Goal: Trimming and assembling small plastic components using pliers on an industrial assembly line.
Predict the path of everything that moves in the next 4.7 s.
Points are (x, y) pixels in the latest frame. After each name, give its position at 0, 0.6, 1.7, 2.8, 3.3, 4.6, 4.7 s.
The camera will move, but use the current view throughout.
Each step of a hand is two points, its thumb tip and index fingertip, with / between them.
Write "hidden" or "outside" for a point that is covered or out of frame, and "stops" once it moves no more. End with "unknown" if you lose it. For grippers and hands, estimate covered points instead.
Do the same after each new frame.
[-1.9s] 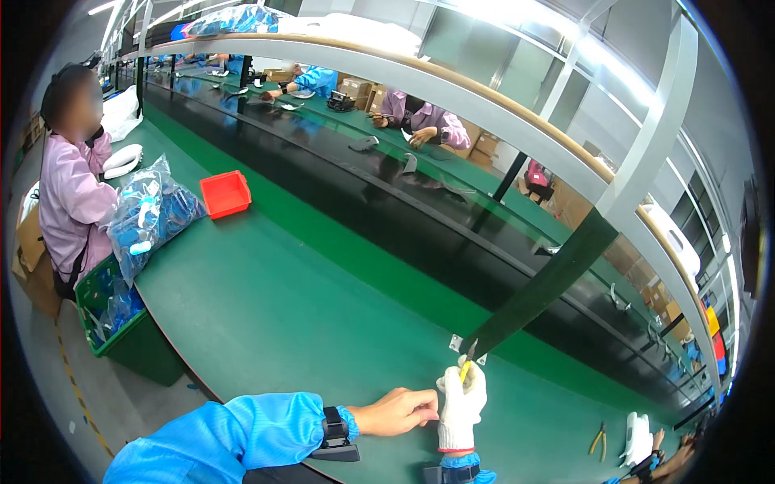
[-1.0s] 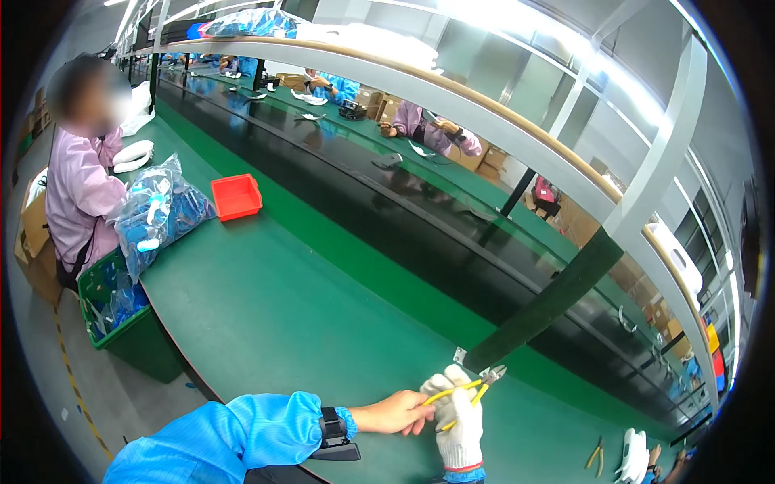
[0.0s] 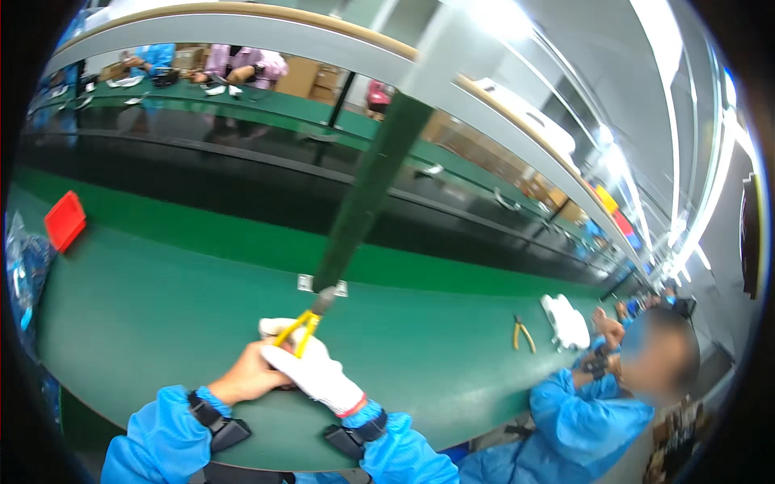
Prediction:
yellow-handled cutting pliers: (306, 322) (321, 327) (316, 319) (320, 317) (322, 316) stops
left hand: (298, 375)/(299, 355) (307, 378)/(310, 358) (310, 374)/(313, 357) (310, 374)/(316, 359) (309, 371)/(315, 357) (310, 366)/(317, 351) (309, 365)/(317, 348)
right hand: (269, 350)/(270, 325) (278, 355)/(282, 334) (285, 353)/(283, 332) (286, 347)/(284, 329) (287, 346)/(284, 326) (291, 347)/(289, 323) (292, 343)/(289, 321)

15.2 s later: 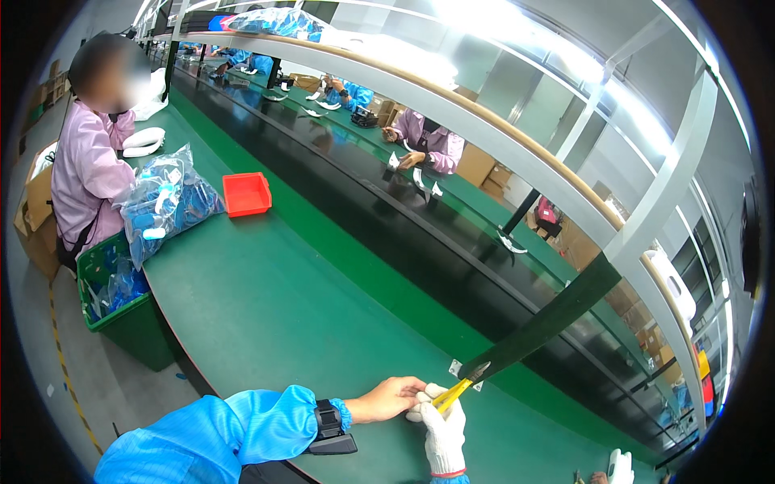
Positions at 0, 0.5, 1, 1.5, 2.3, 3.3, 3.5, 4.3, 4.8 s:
yellow-handled cutting pliers: (455, 391) (468, 392) (475, 390) (494, 393) (494, 387) (498, 392) (492, 390) (482, 388) (477, 386)
left hand: (417, 402)/(427, 391) (405, 385)/(417, 380) (411, 398)/(422, 384) (411, 396)/(419, 389) (415, 396)/(420, 393) (405, 398)/(422, 363) (414, 401)/(427, 361) (413, 395)/(423, 366) (412, 394)/(421, 367)
right hand: (425, 404)/(434, 389) (441, 397)/(447, 388) (451, 394)/(457, 387) (481, 388)/(476, 389) (476, 386)/(474, 385) (476, 389)/(475, 391) (477, 390)/(471, 389) (474, 391)/(463, 389) (481, 391)/(460, 386)

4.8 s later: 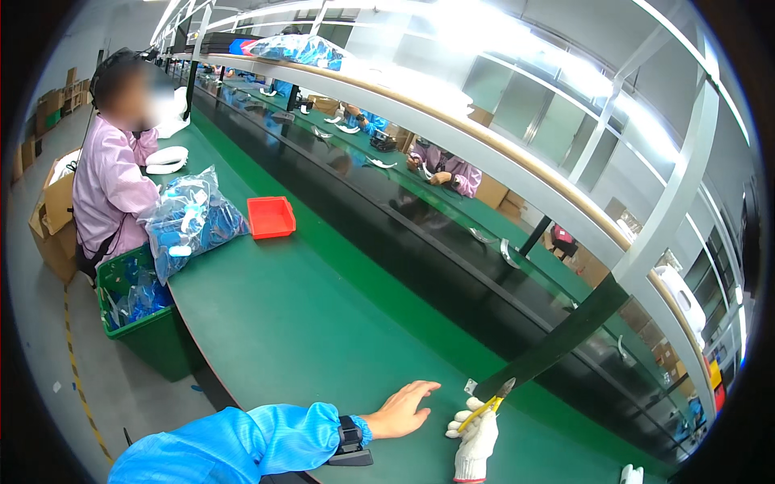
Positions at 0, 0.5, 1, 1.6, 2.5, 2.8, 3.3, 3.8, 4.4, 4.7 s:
yellow-handled cutting pliers: (490, 404) (490, 404) (489, 403) (488, 403) (487, 402) (487, 402) (486, 402) (480, 393) (510, 404) (507, 407)
left hand: (427, 411)/(437, 386) (425, 408)/(436, 382) (422, 407)/(425, 363) (423, 411)/(435, 380) (424, 407)/(427, 371) (423, 407)/(427, 373) (424, 407)/(429, 375) (399, 399)/(415, 369) (405, 402)/(423, 380) (422, 412)/(435, 386)
right hand: (494, 409)/(474, 404) (487, 408)/(474, 403) (484, 410)/(473, 404) (485, 408)/(470, 405) (479, 411)/(471, 402) (478, 410)/(470, 403) (481, 407)/(469, 403) (472, 404)/(461, 400) (497, 401)/(491, 403) (512, 412)/(486, 407)

